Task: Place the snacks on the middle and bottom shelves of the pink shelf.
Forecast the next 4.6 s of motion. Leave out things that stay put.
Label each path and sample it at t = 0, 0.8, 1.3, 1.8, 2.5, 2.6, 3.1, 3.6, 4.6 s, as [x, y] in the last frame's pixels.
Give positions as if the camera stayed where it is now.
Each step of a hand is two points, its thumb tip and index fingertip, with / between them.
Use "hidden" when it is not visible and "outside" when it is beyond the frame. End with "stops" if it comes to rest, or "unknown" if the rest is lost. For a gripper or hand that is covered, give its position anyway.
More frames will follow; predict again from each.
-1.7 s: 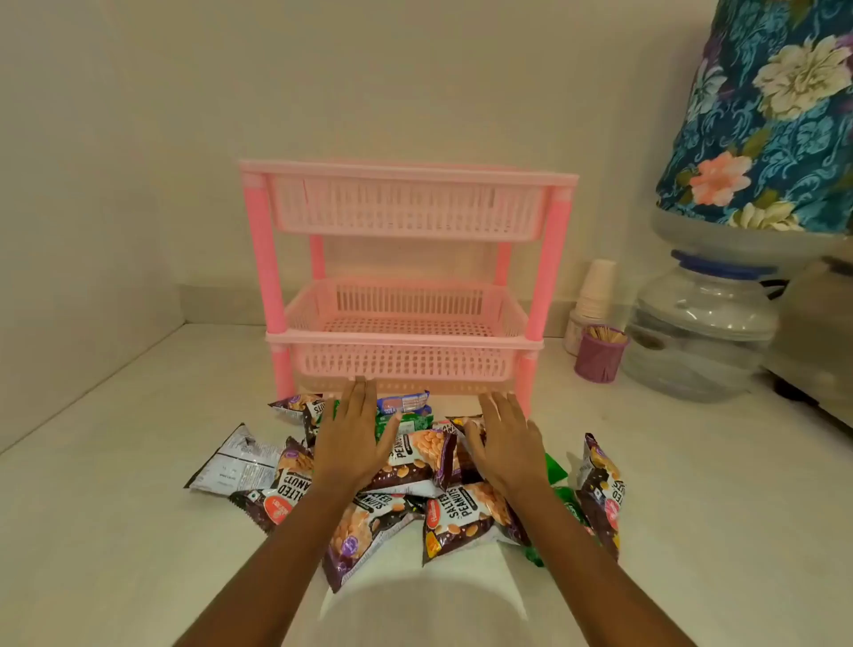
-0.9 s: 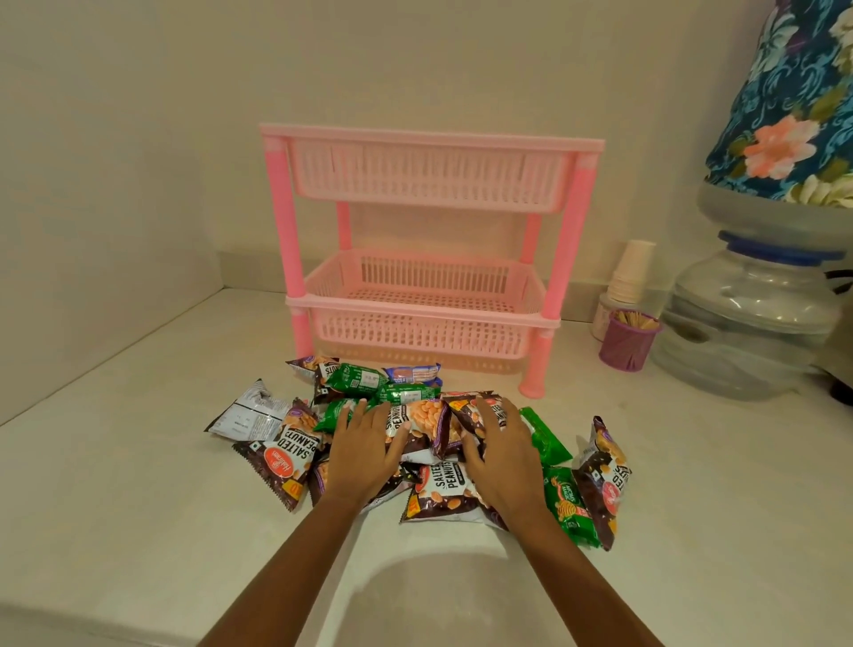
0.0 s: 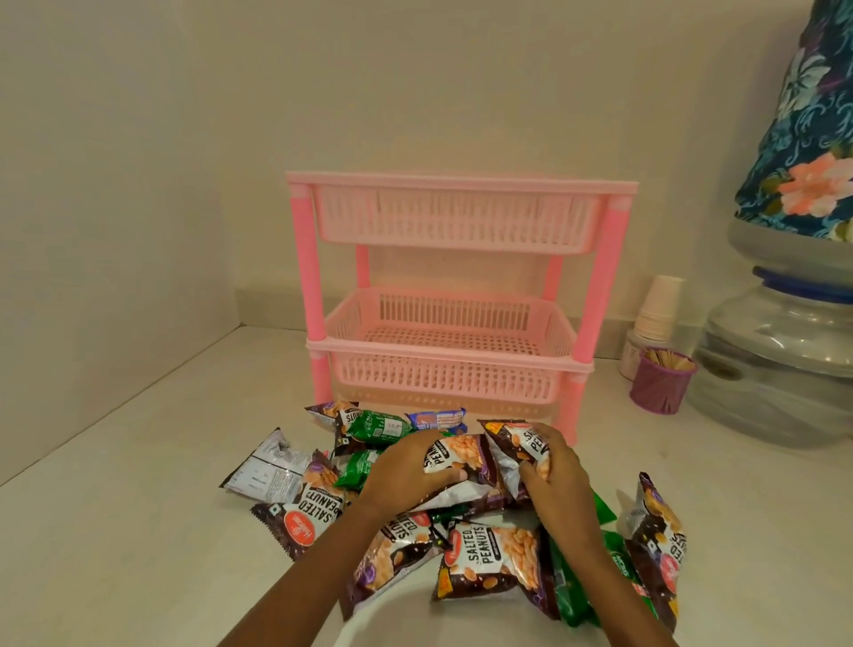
salted peanuts packet: [450, 467] [405, 296] [404, 345] [388, 328] stops
salted peanuts packet: [517, 451] [503, 308] [509, 366] [497, 346] stops
dark green biscuit packet: [433, 443] [433, 443] [433, 443] [433, 443] [424, 443] [425, 432] [445, 330] [444, 358] [444, 358]
dark green biscuit packet: [377, 427] [377, 427] [377, 427] [384, 431] [392, 437] [392, 435] [398, 441] [413, 374] [408, 319]
left hand: [467, 469]/[445, 422] [405, 301]/[396, 281] [408, 331]/[402, 349] [412, 413]/[416, 411] [401, 440]/[398, 418] [402, 441]/[399, 418] [404, 443]/[401, 419] [419, 369]/[424, 338] [395, 326]/[386, 320]
right hand: [524, 463]/[530, 422] [513, 313]/[518, 283] [511, 344]/[505, 347] [435, 420]/[431, 408] [421, 453]/[428, 424] [419, 441]/[431, 416] [439, 341]/[455, 328] [449, 337]/[450, 346] [444, 328]/[443, 338]

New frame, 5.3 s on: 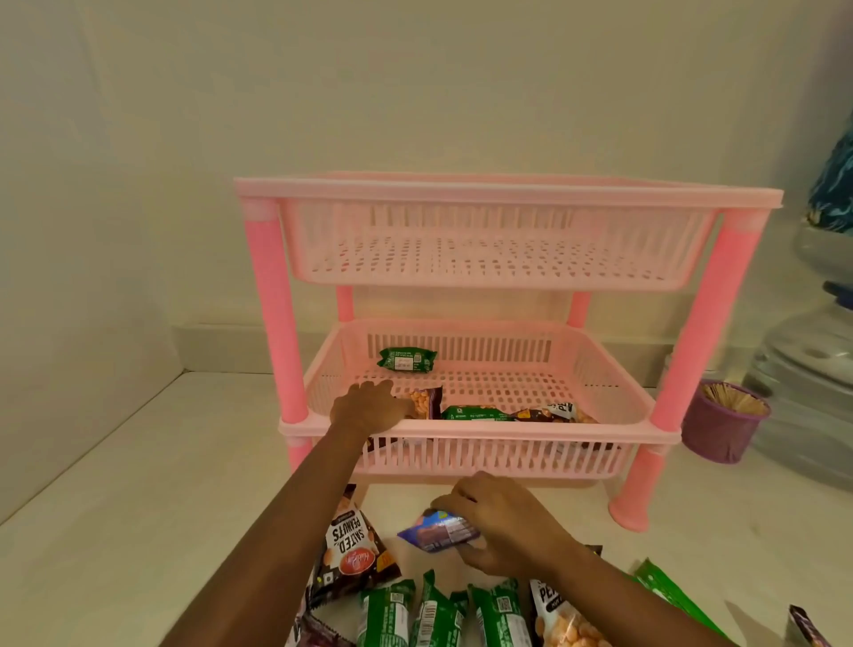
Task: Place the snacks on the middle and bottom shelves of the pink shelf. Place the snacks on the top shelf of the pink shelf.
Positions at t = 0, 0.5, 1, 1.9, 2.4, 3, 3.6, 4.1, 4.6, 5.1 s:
blue biscuit packet: [440, 530] [476, 374] [478, 393] stops
salted peanuts packet: [569, 614] [569, 614] [569, 614] [577, 554] [597, 390] [510, 375] [515, 374] [525, 376] stops
dark green biscuit packet: [501, 618] [501, 618] [501, 618] [501, 618] [539, 574] [460, 391] [415, 380] [387, 372] stops
left hand: [422, 407]/[396, 397] [403, 396]/[385, 391] [409, 395]/[398, 407] [465, 597]/[523, 585] [535, 597]/[551, 542] [483, 410]/[453, 374] [384, 364]/[361, 358] [428, 373]/[433, 361] [617, 575]/[588, 508] outside
right hand: [456, 539]/[430, 495] [477, 385]/[483, 358] [531, 476]/[515, 460] [568, 596]/[549, 529] [580, 403]/[582, 366] [522, 385]/[513, 354] [527, 369]/[519, 368] [545, 417]/[536, 410] [642, 572]/[624, 568] outside

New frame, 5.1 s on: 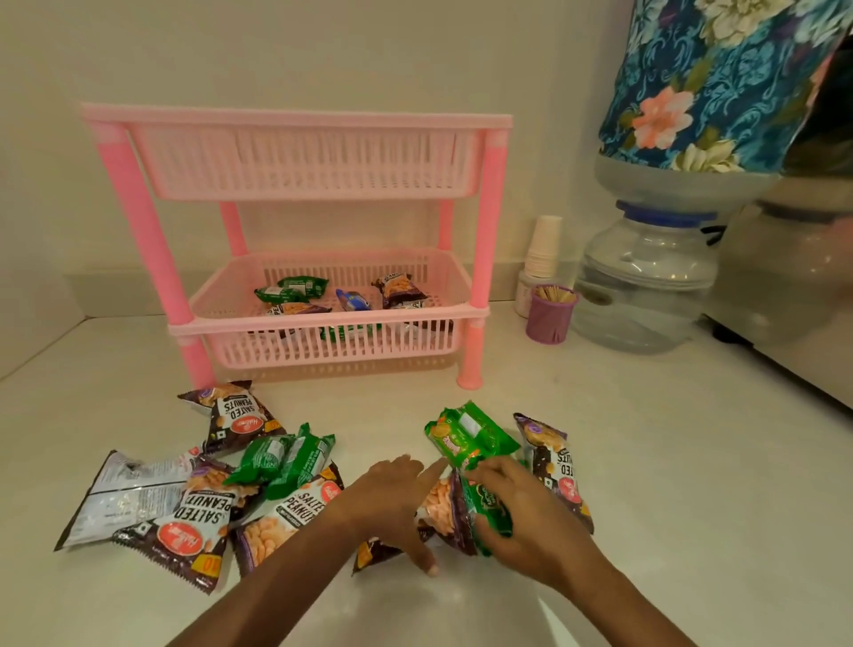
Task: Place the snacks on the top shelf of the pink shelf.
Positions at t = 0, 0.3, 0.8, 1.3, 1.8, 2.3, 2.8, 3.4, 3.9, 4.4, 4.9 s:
salted peanuts packet: [429, 518] [419, 504] [416, 412] [335, 101] [217, 74] [193, 150] stops
green cookie packet: [485, 507] [478, 512] [478, 416] [433, 155] [317, 36] [278, 130] [256, 158] stops
dark green biscuit packet: [304, 460] [304, 460] [304, 460] [304, 460] [304, 460] [304, 460] [304, 460] [304, 460] [301, 462] [314, 408] [302, 32]
dark green biscuit packet: [261, 459] [261, 459] [261, 459] [261, 459] [261, 459] [261, 459] [261, 459] [261, 459] [258, 472] [269, 464] [288, 336]
left hand: [435, 568]/[448, 454] [422, 531]/[433, 447] [424, 437]/[426, 376] [354, 129]/[328, 66] [228, 89]/[203, 39] [209, 100]/[216, 110] [189, 70]/[194, 125] [248, 330]/[254, 320] [285, 436]/[258, 441] [289, 441]/[271, 430] [302, 326]/[294, 303]
right hand: [466, 506]/[459, 454] [481, 544]/[453, 462] [468, 448]/[459, 372] [418, 200]/[430, 121] [302, 67]/[324, 10] [275, 131]/[289, 133] [275, 56]/[259, 61] [280, 345]/[274, 339] [280, 444]/[315, 421] [302, 386]/[315, 371] [294, 30]/outside

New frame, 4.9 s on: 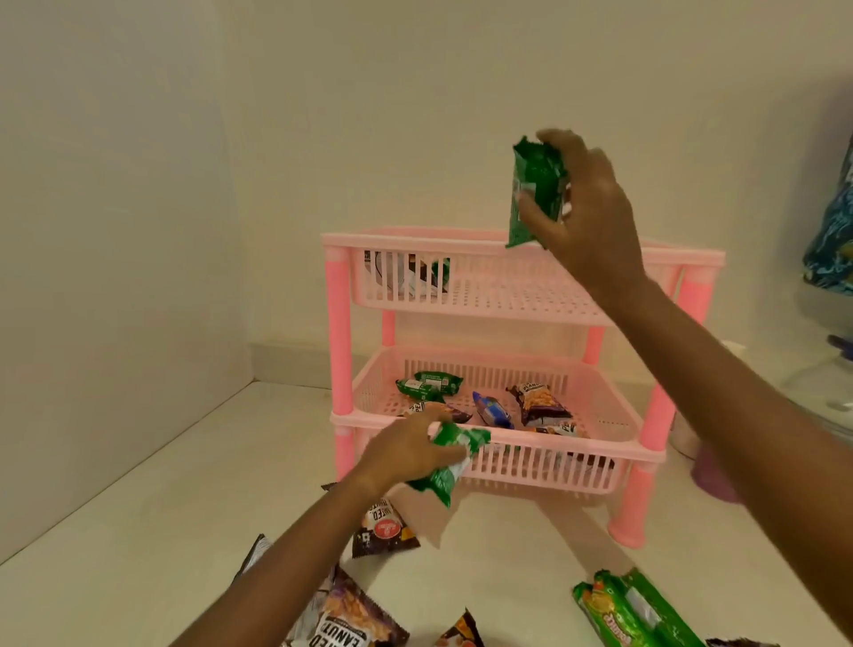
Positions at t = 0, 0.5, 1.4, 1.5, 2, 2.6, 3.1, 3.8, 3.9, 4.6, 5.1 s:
dark green biscuit packet: [536, 191] [501, 249] [480, 283] stops
dark green biscuit packet: [449, 458] [457, 291] [497, 231] [501, 240] hidden hidden hidden hidden hidden hidden hidden
bright green snack packet: [609, 614] [609, 614] [609, 614] [609, 614] [609, 614] [609, 614] [630, 619] [588, 601] [583, 588] [583, 323] [553, 187]
green cookie packet: outside outside outside outside outside outside outside outside outside [705, 411] [667, 230]
left hand: [464, 448]/[453, 417] [469, 276]/[453, 245] [492, 205]/[489, 231] [492, 211]/[487, 240] [492, 213]/[473, 256] [572, 466]/[570, 428] outside/[642, 577] outside/[612, 607] outside/[608, 593] [610, 365]/[605, 311] [563, 216]/[564, 171]
right hand: [524, 188]/[544, 134] [492, 241]/[489, 223] [494, 220]/[494, 235] [497, 231]/[493, 250] [545, 187]/[532, 188] [631, 434]/[609, 434] outside/[678, 646] outside outside/[688, 631] [674, 424]/[680, 358] [644, 249]/[662, 187]

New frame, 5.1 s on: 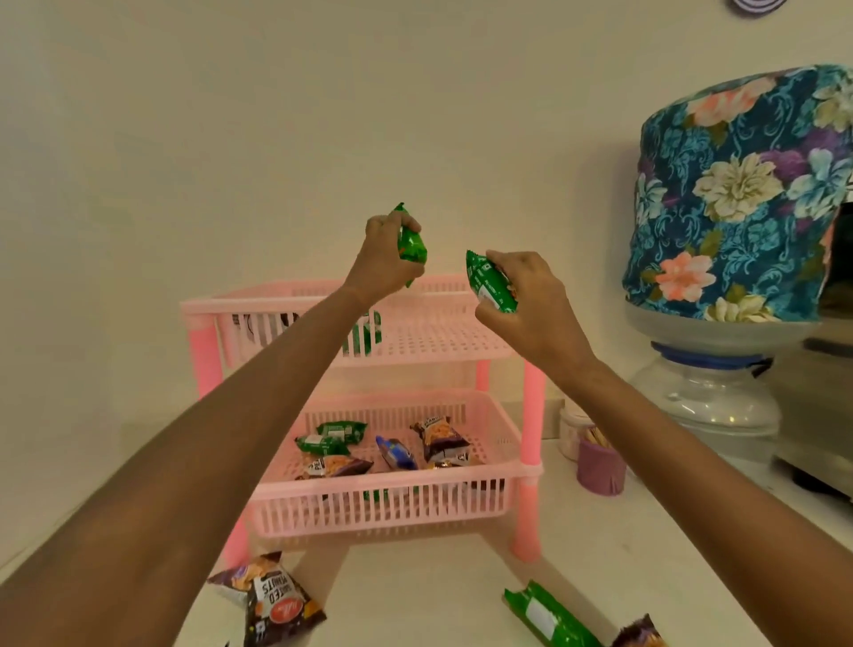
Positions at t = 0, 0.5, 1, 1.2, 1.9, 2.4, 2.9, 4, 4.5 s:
bright green snack packet: [409, 243] [411, 331] [418, 337] stops
green cookie packet: [489, 282] [474, 255] [473, 312] [476, 329] stops
salted peanuts packet: [640, 634] [640, 634] [640, 634] [640, 634] [640, 634] outside outside [534, 351] [437, 240]
salted peanuts packet: outside outside outside outside outside outside outside [388, 461] [381, 239]
left hand: [419, 269]/[415, 229] [430, 293]/[426, 304] [410, 279]/[413, 280] [406, 276]/[413, 289] [503, 505]/[484, 448] outside/[517, 618] outside/[420, 629] [391, 460]/[351, 363] [393, 250]/[375, 180]
right hand: [479, 296]/[486, 244] [466, 266]/[477, 223] [455, 303]/[460, 299] [459, 269]/[460, 269] [578, 493]/[567, 488] outside/[646, 642] outside/[654, 641] [536, 376]/[543, 319] [438, 254]/[435, 216]

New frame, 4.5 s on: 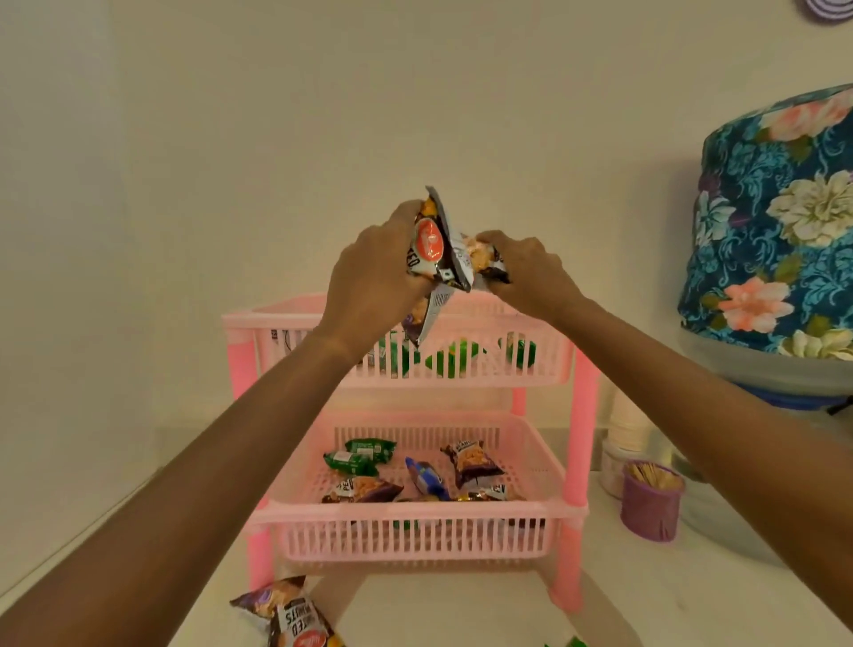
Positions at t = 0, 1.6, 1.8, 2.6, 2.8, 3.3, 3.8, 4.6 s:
salted peanuts packet: outside outside outside outside outside outside outside [431, 502]
left hand: [441, 271]/[426, 197] [436, 273]/[433, 274] [424, 267]/[414, 284] [379, 498]/[379, 444] [358, 620]/[348, 553] outside outside [413, 483]/[408, 455]

